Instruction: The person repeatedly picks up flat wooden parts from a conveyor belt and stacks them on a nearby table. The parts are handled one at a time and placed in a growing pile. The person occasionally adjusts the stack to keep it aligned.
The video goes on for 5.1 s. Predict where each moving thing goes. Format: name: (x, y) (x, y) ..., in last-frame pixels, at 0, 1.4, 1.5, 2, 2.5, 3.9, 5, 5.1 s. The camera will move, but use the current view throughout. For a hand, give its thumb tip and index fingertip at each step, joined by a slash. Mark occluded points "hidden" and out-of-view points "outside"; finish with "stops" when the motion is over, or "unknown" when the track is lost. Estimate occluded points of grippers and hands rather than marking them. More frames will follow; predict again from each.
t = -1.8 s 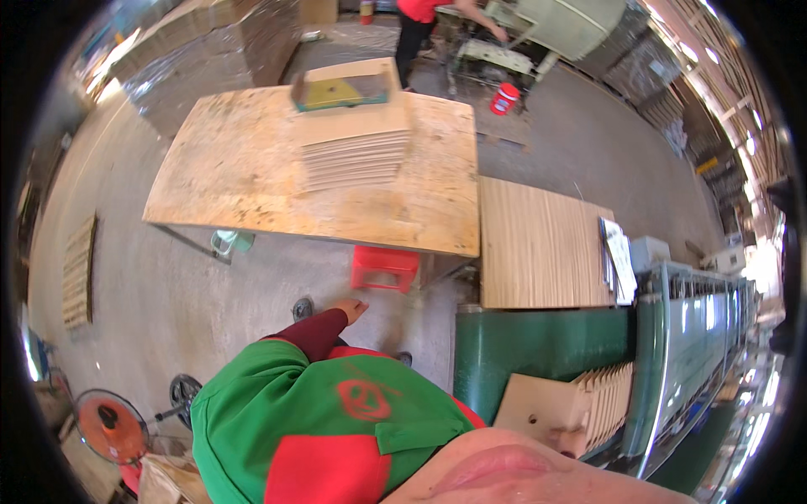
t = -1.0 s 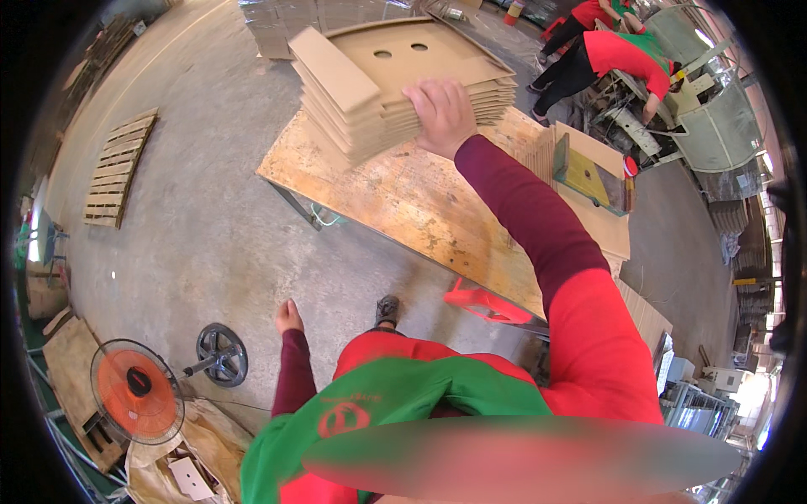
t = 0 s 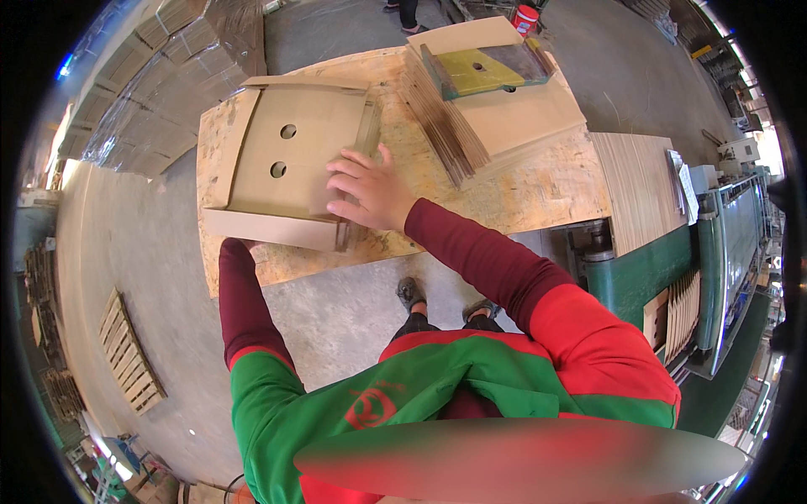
bundle of folded cardboard blanks with two holes: (290, 159) (353, 148) stops
bundle of folded cardboard blanks with two holes: (672, 318) (650, 323) (645, 323) (637, 321) (625, 319) (612, 323) (634, 321) (637, 317)
left hand: (240, 203)/(255, 201) (547, 272)/(542, 273) (578, 277)/(573, 278) (568, 277)/(561, 276) (510, 297)/(498, 298) (629, 342)/(625, 338) (631, 294)/(621, 292) (601, 272)/(593, 266)
right hand: (339, 209)/(337, 188) (643, 330)/(654, 330) (638, 333)/(649, 330) (660, 321)/(656, 326) (669, 313)/(666, 316) (668, 317)/(667, 322) (663, 340)/(676, 329) (664, 339)/(674, 327)

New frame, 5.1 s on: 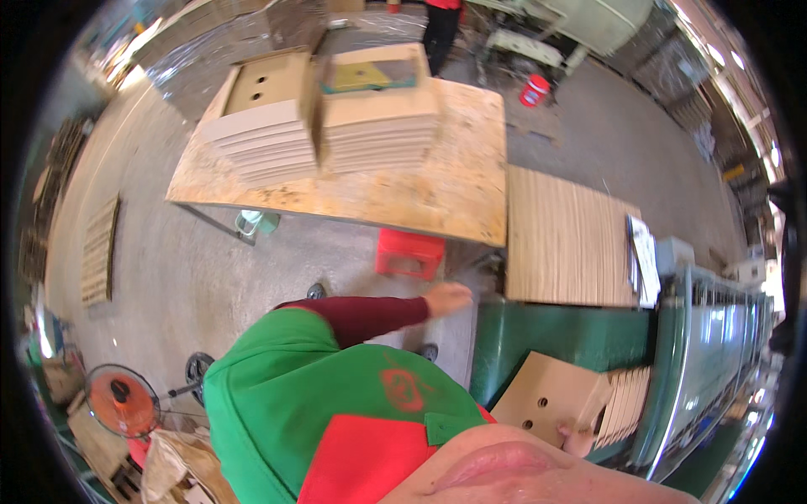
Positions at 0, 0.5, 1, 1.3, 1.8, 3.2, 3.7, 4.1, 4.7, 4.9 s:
bundle of folded cardboard blanks with two holes: (552, 403) (415, 33) (288, 73) (287, 84) (282, 82) (266, 111) (280, 121) (273, 104) stops
left hand: (469, 301)/(467, 296) (244, 138)/(241, 110) (241, 145)/(235, 128) (251, 154)/(246, 144) (247, 156)/(254, 153) (222, 106)/(224, 105) (256, 132)/(269, 135) (237, 63)/(248, 62) (338, 67)/(346, 58) (336, 76)/(346, 60)
right hand: (562, 427)/(585, 418) (482, 38)/(447, 43) (312, 42)/(310, 53) (311, 61)/(311, 72) (298, 60)/(299, 68) (244, 138)/(275, 109) (246, 133)/(281, 104) (250, 132)/(284, 104) (356, 100)/(350, 75) (361, 100)/(356, 72)

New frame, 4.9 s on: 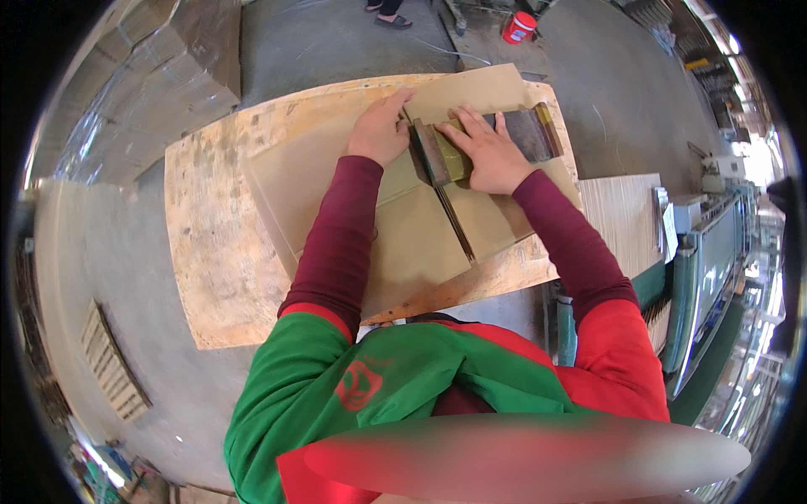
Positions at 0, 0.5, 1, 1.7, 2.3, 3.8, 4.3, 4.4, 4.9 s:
yellow and gray metal weight: (485, 144) (485, 144) (485, 144) (485, 144) (485, 144) (483, 132) (496, 133) (494, 133) (456, 149)
left hand: (399, 121)/(408, 92) (388, 138)/(373, 116) (349, 187)/(317, 159) (300, 179)/(273, 151) (298, 184)/(275, 156) (423, 185)/(355, 144) (441, 187)/(367, 150) (440, 190)/(368, 151) (423, 194)/(364, 151)
right hand: (467, 170)/(446, 123) (371, 286)/(372, 244) (402, 313)/(401, 289) (599, 346)/(601, 344) (582, 346)/(585, 343) (460, 177)/(422, 129) (466, 173)/(435, 115) (463, 177)/(431, 119) (432, 193)/(387, 145)

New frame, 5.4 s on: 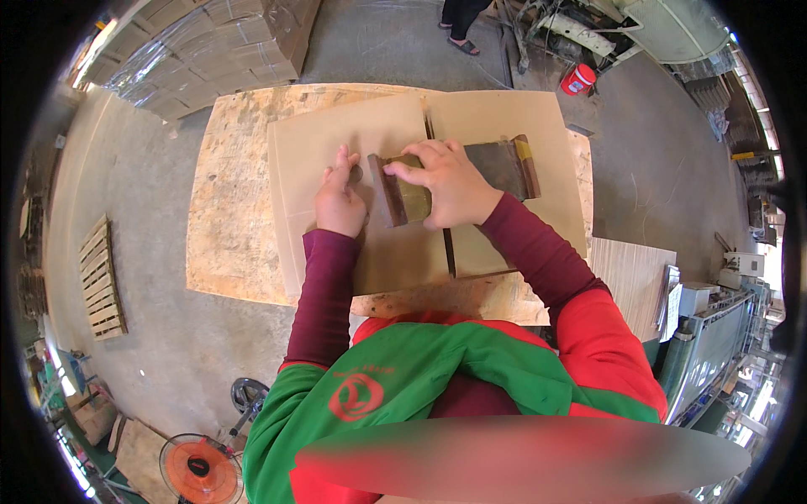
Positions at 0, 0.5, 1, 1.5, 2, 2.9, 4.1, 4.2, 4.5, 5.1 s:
bundle of folded cardboard blanks with two holes: (359, 195) (359, 195) (359, 197) (355, 202) (346, 203) (357, 216) stops
left hand: (344, 190)/(344, 146) (336, 179)/(312, 147) (314, 181)/(292, 174) (288, 177)/(305, 178) (274, 169)/(294, 171) (281, 209)/(237, 174) (544, 426)/(558, 411) (545, 424)/(558, 409) (538, 420)/(550, 403) (535, 422)/(544, 404)
right hand: (429, 215)/(390, 173) (425, 228)/(402, 176) (561, 165)/(555, 164) (559, 182)/(538, 182) (552, 183)/(534, 185) (583, 337)/(585, 335) (570, 422)/(580, 423) (571, 422)/(580, 423) (593, 419)/(596, 423) (609, 415)/(607, 415)

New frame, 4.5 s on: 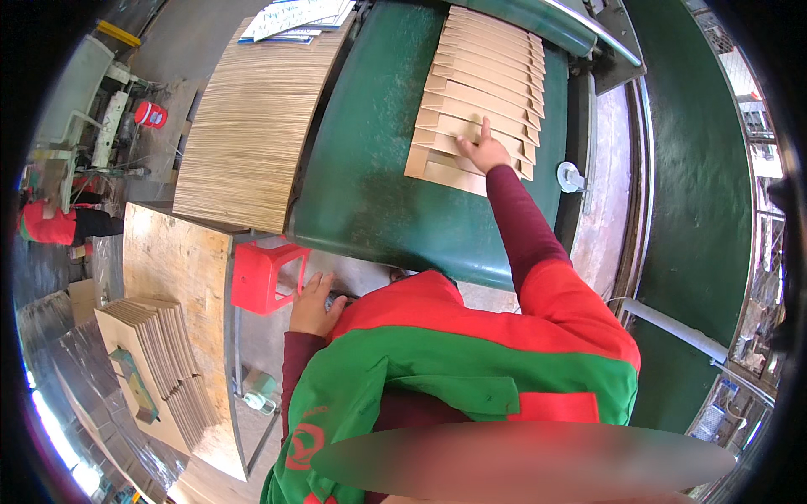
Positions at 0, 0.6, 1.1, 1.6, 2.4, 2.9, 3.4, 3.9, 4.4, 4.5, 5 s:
bundle of folded cardboard blanks with two holes: (479, 107) (476, 104) (471, 102) (473, 105) (396, 193) (401, 183) (446, 125) (430, 148) (427, 155) (426, 153) (246, 230)
left hand: (342, 301)/(329, 274) (349, 301)/(333, 278) (350, 298)/(342, 276) (354, 297)/(344, 280) (350, 272)/(355, 266) (366, 221)/(377, 208) (413, 110)/(409, 116) (411, 102)/(413, 108) (364, 174)/(375, 177) (346, 190)/(356, 192) (225, 213)/(243, 196)
right hand: (459, 142)/(484, 128) (476, 101)/(487, 99) (486, 76)/(494, 67) (481, 55)/(494, 50) (421, 138)/(448, 125) (432, 121)/(457, 103) (464, 66)/(475, 71) (441, 142)/(462, 88) (462, 131)/(459, 100) (465, 130)/(462, 99) (345, 213)/(339, 157)

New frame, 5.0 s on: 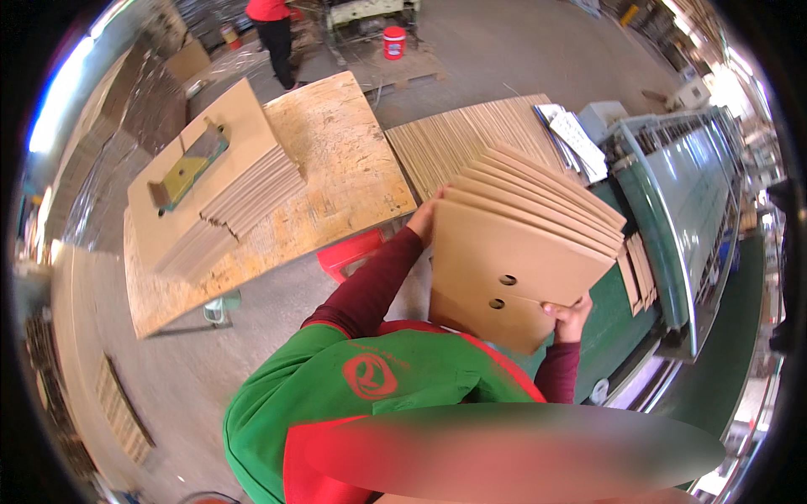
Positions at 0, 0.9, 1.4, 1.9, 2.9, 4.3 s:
bundle of folded cardboard blanks with two holes: (517, 249) (512, 161) (497, 169) (492, 111) (485, 131) (488, 133)
left hand: (444, 195)/(454, 199) (464, 117)/(475, 120) (467, 126)/(474, 135) (341, 125)/(349, 130) (303, 243)/(306, 245) (368, 194)/(371, 195)
right hand: (545, 302)/(565, 271) (505, 220)/(518, 202) (504, 229)/(515, 203) (520, 162)/(554, 139) (485, 183)/(505, 161) (576, 150)/(547, 152)

